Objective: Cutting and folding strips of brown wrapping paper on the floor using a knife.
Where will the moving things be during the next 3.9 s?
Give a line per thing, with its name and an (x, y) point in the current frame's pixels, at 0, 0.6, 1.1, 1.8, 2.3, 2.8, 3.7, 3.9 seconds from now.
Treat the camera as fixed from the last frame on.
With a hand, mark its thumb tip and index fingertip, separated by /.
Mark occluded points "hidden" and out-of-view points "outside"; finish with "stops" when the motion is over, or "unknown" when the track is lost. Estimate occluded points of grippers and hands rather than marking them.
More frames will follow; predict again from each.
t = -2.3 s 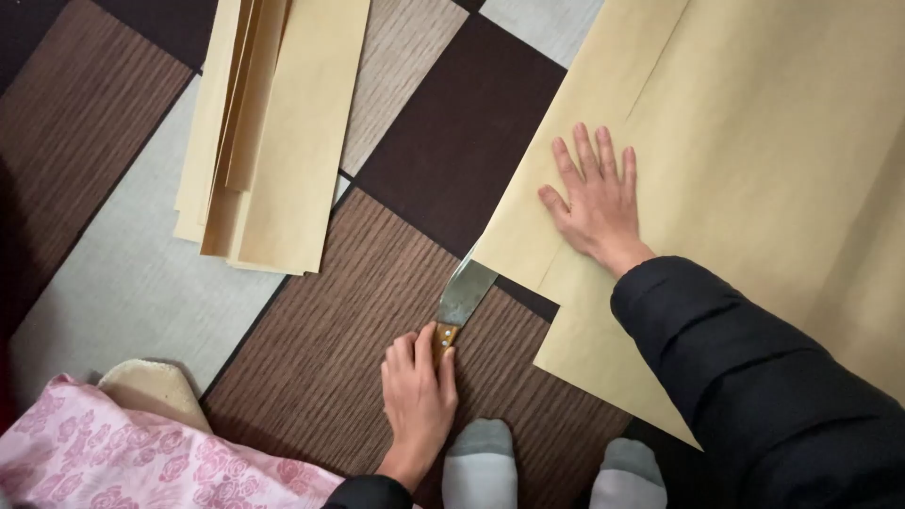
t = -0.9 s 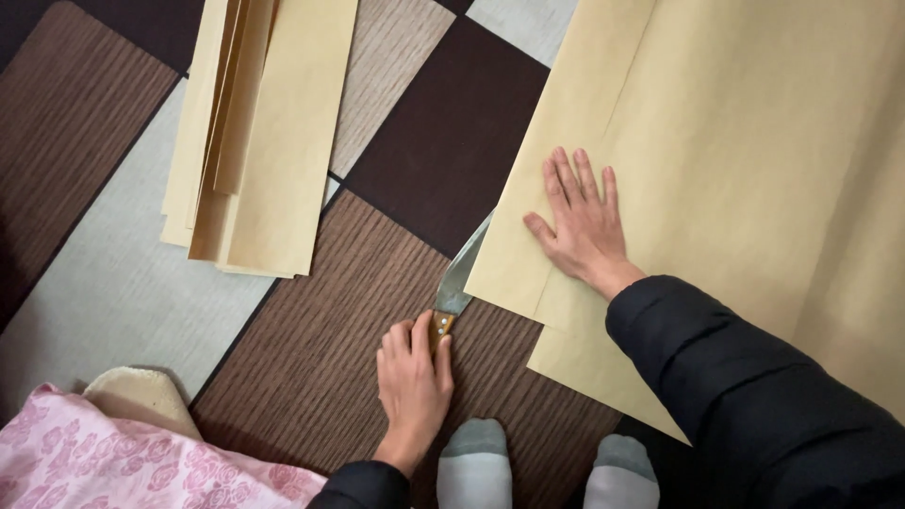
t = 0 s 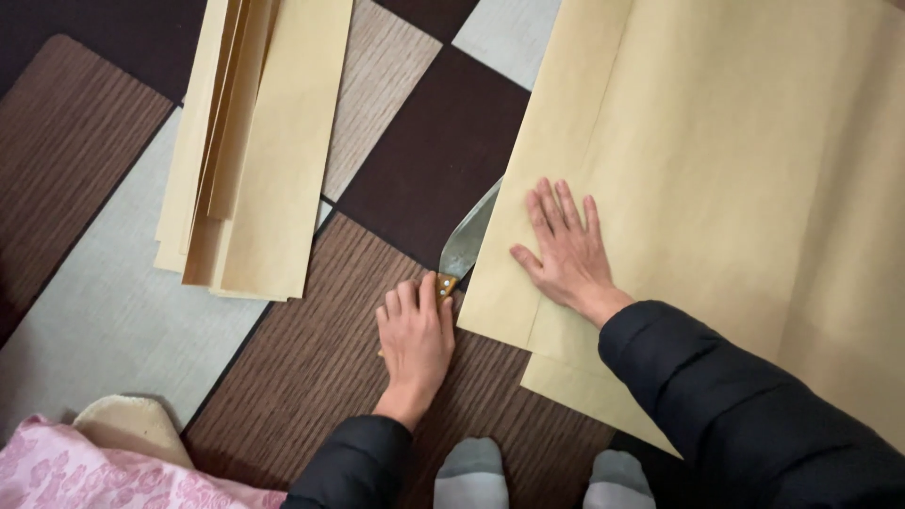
knife with wooden handle: (454, 266) (454, 258) (453, 254) (452, 267) (465, 222) (474, 209) (490, 148) (495, 133)
left hand: (451, 301)/(434, 274) (511, 317)/(509, 283) (456, 295)/(437, 257) (448, 308)/(427, 287) (460, 261)/(443, 239) (472, 251)/(455, 229) (489, 188)/(469, 166) (494, 174)/(473, 151)
right hand: (512, 249)/(530, 196) (522, 173)/(531, 132) (535, 133)/(547, 83) (535, 132)/(554, 82) (534, 136)/(557, 83) (528, 145)/(553, 87) stops

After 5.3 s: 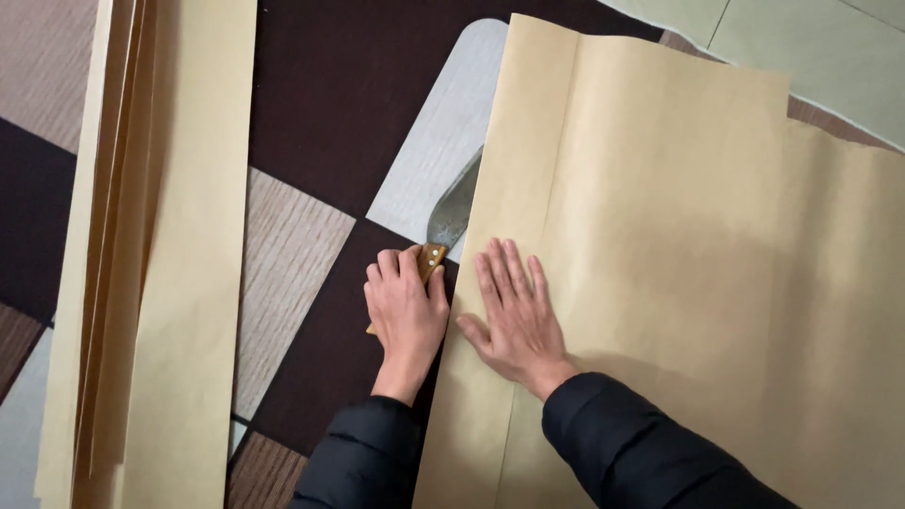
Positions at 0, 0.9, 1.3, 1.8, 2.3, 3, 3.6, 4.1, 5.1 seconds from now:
knife with wooden handle: (443, 233) (468, 119) (476, 91) (430, 184) (451, 298) stops
long brown paper strip: (502, 233) (502, 233) (502, 233) (508, 242) (543, 231) (501, 231) (412, 285) (271, 313) (203, 420)
left hand: (443, 274)/(420, 251) (458, 173)/(435, 154) (458, 142)/(441, 123) (429, 227)/(397, 203) outside/(434, 476) outside/(383, 480) outside outside (336, 446)/(303, 414)
right hand: (459, 319)/(480, 255) (451, 318)/(475, 250) (456, 315)/(479, 249) (486, 315)/(483, 292) (529, 320)/(533, 296) (512, 351)/(512, 351) (442, 268)/(452, 213) (299, 350)/(315, 304) (604, 339)/(605, 307)

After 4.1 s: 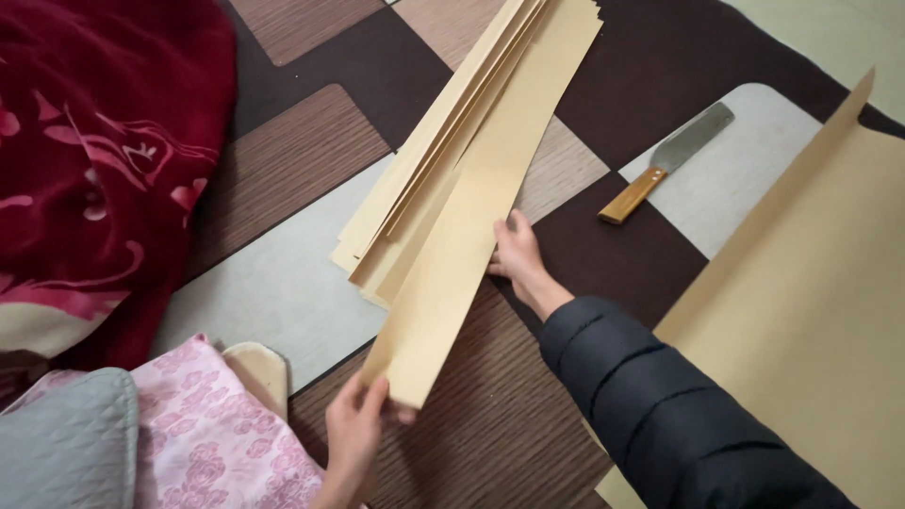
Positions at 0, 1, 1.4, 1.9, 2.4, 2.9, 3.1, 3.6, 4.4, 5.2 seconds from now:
large brown wrapping paper sheet: (806, 332) (806, 332) (806, 332) (812, 384) (776, 367) (815, 400) (836, 411) (840, 442) (836, 471) (830, 478)
left hand: (381, 384)/(385, 367) (516, 273)/(520, 234) (665, 473)/(697, 453) (607, 360)/(626, 348) (534, 365)/(536, 324) (570, 416)/(600, 368) (593, 433)/(620, 379) (586, 437)/(623, 399) (581, 446)/(618, 404) (582, 446)/(616, 403)
right hand: (498, 224)/(509, 212) (725, 301)/(734, 284) (690, 418)/(701, 385) (699, 435)/(705, 413) (597, 415)/(600, 365) (605, 376)/(609, 371) (664, 351)/(643, 351) (637, 367)/(642, 388) (663, 402)/(663, 412) (664, 404)/(669, 417)

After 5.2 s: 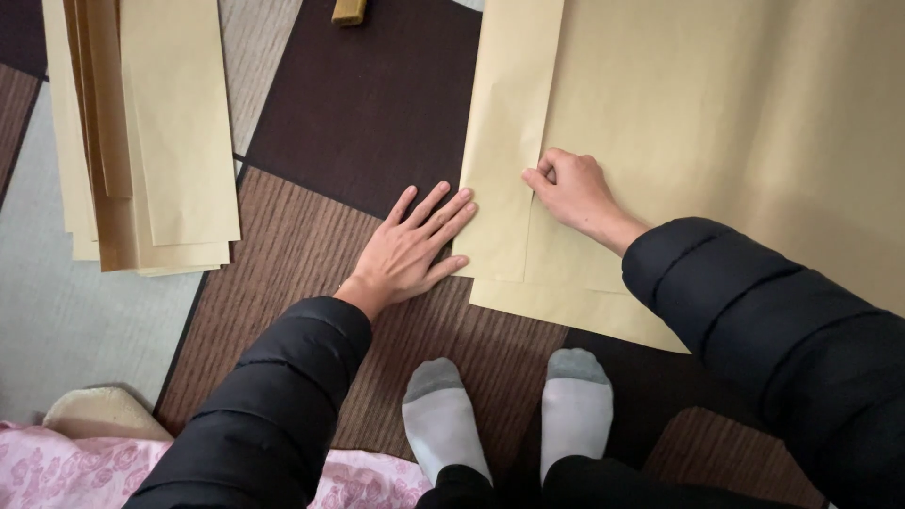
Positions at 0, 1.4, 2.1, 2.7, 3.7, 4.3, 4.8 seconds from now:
large brown wrapping paper sheet: (622, 141) (623, 142) (630, 116) (627, 112) (628, 114) (622, 125) (612, 124)
left hand: (465, 261)/(474, 203) (467, 264)/(475, 207) (456, 273)/(462, 227) (454, 273)/(463, 225) (443, 206)/(469, 174) (422, 311)/(465, 297) (442, 263)/(451, 215)
right hand: (530, 175)/(542, 185) (528, 179)/(544, 193) (461, 255)/(445, 212) (473, 162)/(455, 133) (475, 164)/(461, 124) (474, 166)/(459, 128) (461, 185)/(443, 149)

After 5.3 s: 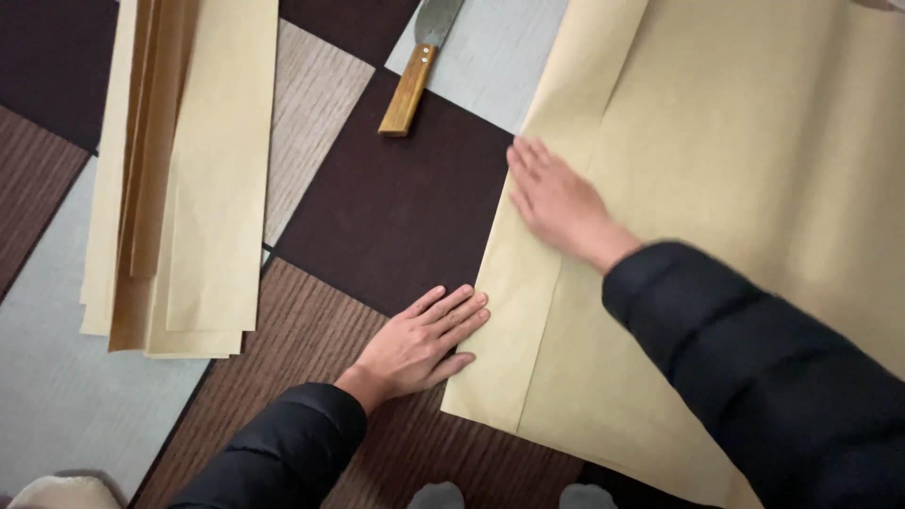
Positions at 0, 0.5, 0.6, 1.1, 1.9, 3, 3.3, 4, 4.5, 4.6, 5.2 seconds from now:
large brown wrapping paper sheet: (658, 226) (660, 221) (657, 215) (649, 197) (643, 174) (635, 169) (634, 168) (646, 166) (661, 209) (658, 207) (655, 186)
left hand: (472, 359)/(487, 310) (468, 368)/(481, 315) (470, 366)/(482, 314) (514, 211)/(525, 169) (511, 199)/(521, 155) (511, 204)/(521, 161) (510, 205)/(520, 162) (521, 187)/(531, 140) (517, 216)/(526, 173) (499, 259)/(511, 219) (480, 303)/(488, 269)
right hand: (511, 193)/(508, 152) (526, 176)/(516, 136) (532, 146)/(525, 105) (526, 120)/(522, 88) (526, 71)/(542, 31) (524, 62)/(552, 22) (520, 74)/(548, 31) (520, 76)/(552, 37) (506, 145)/(533, 106) (510, 143)/(534, 105) (507, 238)/(517, 185)

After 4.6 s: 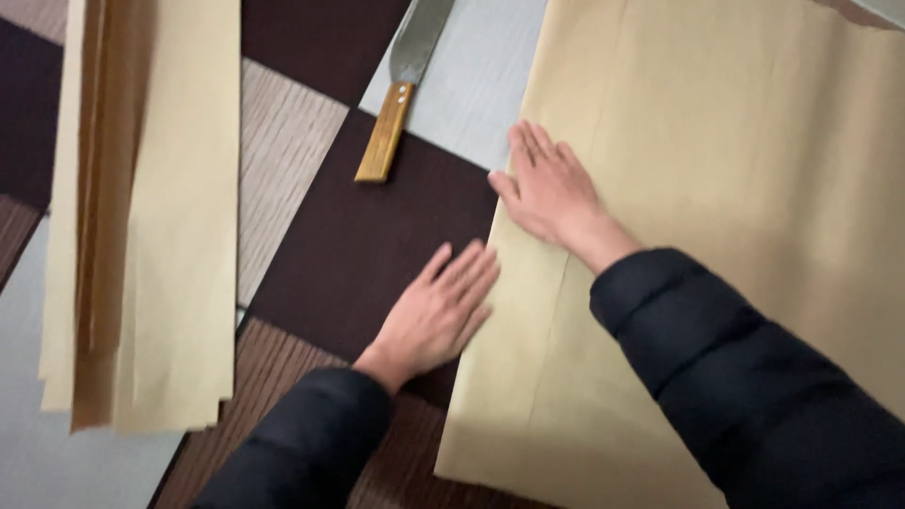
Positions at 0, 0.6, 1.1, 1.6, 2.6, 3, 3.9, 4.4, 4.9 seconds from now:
knife with wooden handle: (406, 73) (406, 73) (406, 73) (406, 73) (406, 73) (406, 73) (369, 353) (437, 503) (431, 496)
large brown wrapping paper sheet: (651, 240) (648, 214) (651, 229) (632, 214) (638, 239) stops
left hand: (487, 308)/(498, 263) (467, 354)/(474, 316) (436, 425)/(457, 385) (449, 435)/(467, 402) (432, 432)/(447, 388) (452, 341)/(446, 320) (367, 408)/(341, 385) outside outside
right hand: (494, 175)/(517, 132) (494, 279)/(502, 221) (495, 291)/(505, 238) (492, 299)/(479, 255) (479, 307)/(483, 249) (479, 308)/(481, 253) (476, 299)/(483, 241) stops

